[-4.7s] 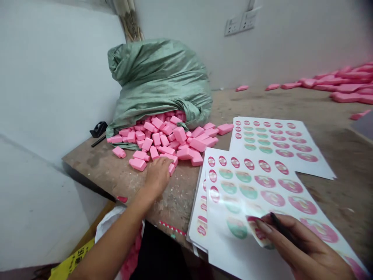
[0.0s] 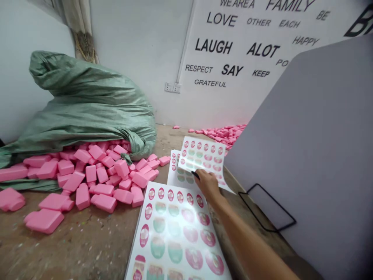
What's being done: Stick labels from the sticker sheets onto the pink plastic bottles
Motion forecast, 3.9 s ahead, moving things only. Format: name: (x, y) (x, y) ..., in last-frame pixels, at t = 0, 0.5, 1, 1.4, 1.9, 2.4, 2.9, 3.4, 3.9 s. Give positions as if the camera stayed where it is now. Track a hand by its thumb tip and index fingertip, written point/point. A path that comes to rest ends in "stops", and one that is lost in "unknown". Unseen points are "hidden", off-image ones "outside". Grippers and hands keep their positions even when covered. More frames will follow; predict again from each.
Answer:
black tweezers: (196, 175) (188, 182) (202, 182) (206, 271) outside outside outside outside outside
sticker sheet: (203, 159) (194, 170) (194, 176) stops
pink plastic bottle: (104, 203) (104, 203) (104, 203) (107, 206) outside outside outside outside outside
right hand: (192, 175)/(194, 173) (183, 185)/(184, 181) (194, 186)/(198, 190) (203, 277)/(198, 278) outside outside outside outside outside

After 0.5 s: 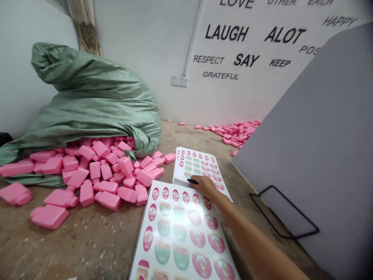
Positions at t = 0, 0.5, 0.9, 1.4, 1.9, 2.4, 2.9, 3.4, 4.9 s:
black tweezers: (193, 181) (209, 183) outside outside outside outside outside outside outside
pink plastic bottle: (108, 200) (108, 200) (108, 205) outside outside outside outside outside hidden
right hand: (188, 184)/(188, 180) (200, 186)/(204, 191) outside outside outside outside outside outside outside

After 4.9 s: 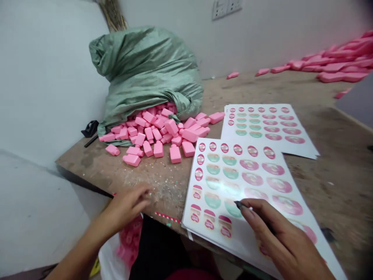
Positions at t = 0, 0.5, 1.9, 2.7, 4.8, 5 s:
black tweezers: (242, 207) (250, 231) (250, 233) (255, 233) hidden hidden
pink plastic bottle: (175, 154) (176, 155) (208, 204) (204, 203) hidden hidden
left hand: (147, 202)/(155, 189) (180, 163)/(181, 152) (210, 195)/(210, 188) (205, 192)/(209, 189) (141, 171)/(147, 163) (146, 151)/(153, 148)
right hand: (241, 210)/(237, 209) (241, 225)/(236, 223) (237, 221)/(243, 230) (235, 221)/(249, 234) unknown

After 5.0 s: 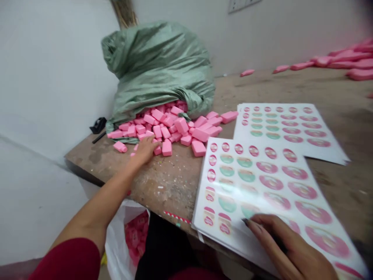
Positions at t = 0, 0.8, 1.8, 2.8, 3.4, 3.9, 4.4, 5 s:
black tweezers: hidden (247, 225) (246, 224) (270, 221) (273, 220) (253, 216) (230, 212) (232, 219)
pink plastic bottle: (157, 149) (212, 191) (214, 194) (213, 195) (229, 219) (200, 226) hidden hidden
pink plastic bottle: (138, 155) (138, 155) (138, 155) (138, 155) (138, 155) (138, 155) (144, 158) (193, 172)
pink and cream label: (224, 224) (224, 224) (224, 224) (238, 221) (237, 218) (203, 223) hidden hidden
left hand: (154, 147)/(160, 144) (221, 189)/(214, 181) (226, 191)/(217, 181) (224, 190)/(217, 181) (237, 201)/(232, 192) (213, 244)/(203, 205) (138, 166)/(144, 157) (193, 169)/(197, 168)

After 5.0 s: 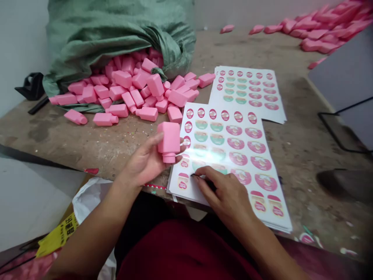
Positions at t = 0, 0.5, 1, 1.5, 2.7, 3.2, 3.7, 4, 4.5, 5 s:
black tweezers: (205, 180) (204, 180) (202, 180) (231, 172) (224, 168) (211, 169) (200, 169) (207, 173) (204, 163) (203, 164)
pink plastic bottle: (170, 142) (182, 148) (182, 148) (186, 156) (192, 181) (98, 218) hidden hidden hidden hidden
pink plastic bottle: (105, 119) (105, 119) (105, 119) (105, 119) (105, 119) (105, 119) (110, 119) (111, 126) (177, 141) (179, 144)
pink and cream label: (183, 182) (183, 182) (183, 182) (200, 178) (197, 180) hidden hidden hidden hidden hidden
left hand: (170, 136)/(174, 135) (188, 148)/(189, 140) (185, 145)/(188, 140) (194, 152)/(193, 143) (213, 187)/(201, 168) (89, 139)/(94, 129) (108, 118)/(105, 116) (117, 127)/(115, 120) (184, 138)/(185, 130) (185, 141)/(187, 131)
right hand: (198, 176)/(195, 177) (197, 174)/(196, 178) (194, 173)/(197, 179) (208, 168)/(213, 176) (207, 164)/(213, 157) unknown

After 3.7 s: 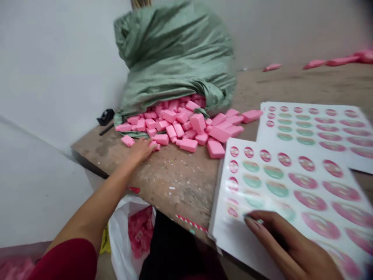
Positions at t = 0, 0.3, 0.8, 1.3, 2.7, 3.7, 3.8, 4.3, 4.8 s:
black tweezers: (254, 220) (263, 228) (256, 212) (255, 213) (254, 212) (297, 220) (298, 221) (285, 224) (303, 230)
pink plastic bottle: (154, 145) (156, 152) (222, 179) (225, 183) (218, 179) (247, 216) (248, 217) (248, 227) hidden
pink and cream label: (233, 208) (233, 208) (233, 208) (233, 208) (232, 208) (253, 215) (254, 216) (253, 222) hidden
left hand: (152, 144)/(150, 142) (160, 153)/(159, 147) (231, 178)/(231, 169) (232, 181)/(233, 170) (221, 174)/(227, 169) (238, 185)/(247, 186) (244, 189)/(247, 186) (289, 244)/(254, 200) (172, 192)/(180, 176)
right hand: (240, 222)/(238, 221) (253, 218)/(250, 219) (249, 207)/(247, 208) (247, 205)/(248, 208) (239, 200)/(250, 212) (263, 206)/(272, 222) (265, 206)/(272, 222) (263, 212)/(268, 205) (281, 221)/(277, 215)

